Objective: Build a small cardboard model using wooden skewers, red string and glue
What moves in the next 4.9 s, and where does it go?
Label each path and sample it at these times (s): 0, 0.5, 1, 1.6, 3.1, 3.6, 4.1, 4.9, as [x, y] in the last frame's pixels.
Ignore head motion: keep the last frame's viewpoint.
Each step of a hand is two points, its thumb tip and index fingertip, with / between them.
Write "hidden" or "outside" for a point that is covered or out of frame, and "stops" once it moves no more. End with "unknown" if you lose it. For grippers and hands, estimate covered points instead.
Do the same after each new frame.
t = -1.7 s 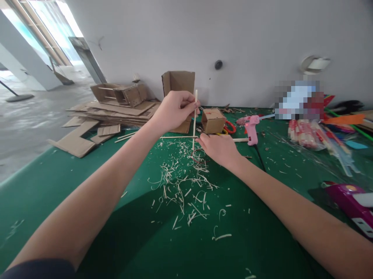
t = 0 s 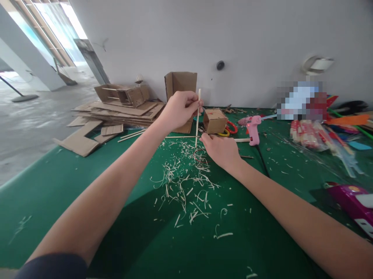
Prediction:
small craft knife: [200, 138] [199, 144] [204, 129] [205, 131] [205, 127] [205, 125] [205, 126] [202, 145]
left hand: [201, 103]/[202, 111] [202, 103]/[204, 110] [208, 104]/[209, 112] [207, 105]/[210, 114] [205, 102]/[211, 99] [207, 100]/[210, 105] stops
right hand: [204, 139]/[205, 141] [202, 144]/[204, 146] [208, 131]/[210, 133] [209, 133]/[210, 134] [208, 130]/[212, 133] [210, 124]/[212, 123] [210, 124]/[212, 125] [205, 140]/[209, 143]

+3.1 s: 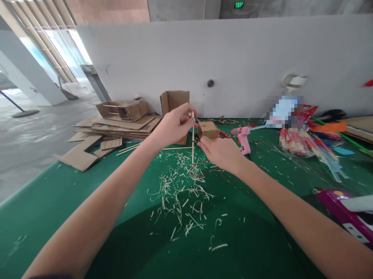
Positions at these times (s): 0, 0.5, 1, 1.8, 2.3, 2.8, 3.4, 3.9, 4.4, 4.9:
small craft knife: [197, 140] [196, 138] [197, 139] [195, 157] [197, 142] [197, 143] [194, 156] [196, 149] [197, 147] [194, 151]
right hand: [199, 144]/[203, 145] [200, 138]/[203, 136] [200, 138]/[203, 138] [198, 152]/[202, 154] [199, 150]/[203, 153] [200, 146]/[203, 148] [196, 156]/[201, 157] [198, 152]/[202, 153] [199, 151]/[204, 152] [196, 153]/[200, 155]

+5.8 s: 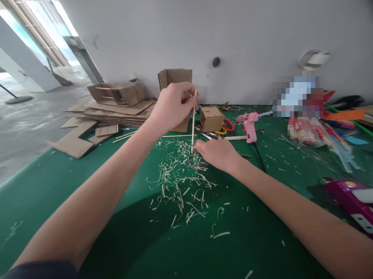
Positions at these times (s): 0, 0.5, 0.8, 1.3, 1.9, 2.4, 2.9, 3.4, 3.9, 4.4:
small craft knife: [195, 146] [196, 145] [198, 139] [197, 140] [197, 146] [197, 149] [198, 148] [197, 141] stops
left hand: [197, 99]/[200, 103] [195, 99]/[199, 104] [197, 99]/[198, 104] [198, 101]/[195, 107] [198, 100]/[195, 108] [197, 99]/[194, 108] [196, 99]/[197, 110] [198, 100]/[193, 110] [199, 100]/[192, 109] [198, 100]/[190, 109]
right hand: [197, 147]/[202, 150] [198, 147]/[202, 150] [199, 141]/[205, 144] [198, 145]/[203, 145] [200, 146]/[204, 148] [199, 147]/[204, 148] [199, 146]/[203, 147] [200, 142]/[205, 146] [201, 140]/[204, 142] [202, 141]/[202, 143]

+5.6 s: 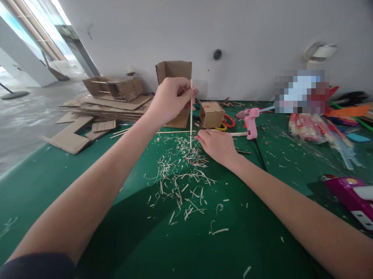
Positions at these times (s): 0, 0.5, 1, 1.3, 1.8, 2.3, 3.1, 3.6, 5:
left hand: [195, 91]/[191, 101] [198, 100]/[196, 104] [199, 100]/[195, 105] [198, 100]/[195, 106] [197, 99]/[197, 106] [198, 98]/[197, 106] [200, 100]/[196, 106] [198, 99]/[196, 108] [196, 97]/[198, 106]

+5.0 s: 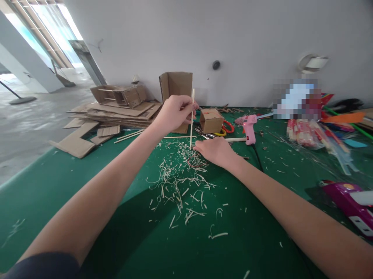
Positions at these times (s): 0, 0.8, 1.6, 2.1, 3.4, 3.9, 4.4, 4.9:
right hand: [194, 147]/[201, 148] [195, 149]/[201, 153] [199, 151]/[208, 154] [194, 141]/[200, 143] [194, 141]/[201, 144] [195, 142]/[200, 144] [194, 142]/[200, 143] [193, 146]/[199, 148]

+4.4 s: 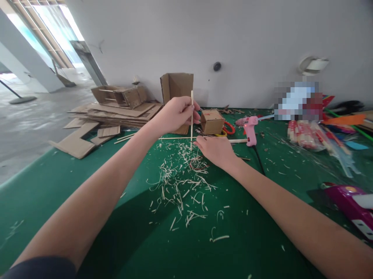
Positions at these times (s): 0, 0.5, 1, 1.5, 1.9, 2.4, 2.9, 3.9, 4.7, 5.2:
wooden skewer: [192, 121] [192, 121] [191, 121] [191, 120] [191, 120] [193, 120] [193, 120] [192, 119] [182, 104] [171, 97]
small craft knife: [195, 142] [194, 148] [194, 142] [195, 148] [194, 148] [196, 146] [196, 147] [199, 143] [201, 129] [201, 127]
left hand: [195, 107]/[199, 113] [195, 107]/[199, 113] [194, 107]/[198, 114] [194, 108]/[196, 113] [196, 108]/[193, 113] [197, 107]/[195, 113] [198, 108]/[194, 113] [199, 110]/[189, 112] [174, 89]/[169, 90] [160, 77]/[157, 78]
right hand: [195, 143]/[200, 144] [194, 147]/[200, 149] [195, 145]/[201, 146] [196, 147]/[202, 149] [195, 148]/[201, 149] [197, 146]/[203, 148] [196, 147]/[203, 149] [200, 142]/[204, 145] [202, 127]/[200, 131] [204, 128]/[208, 139]

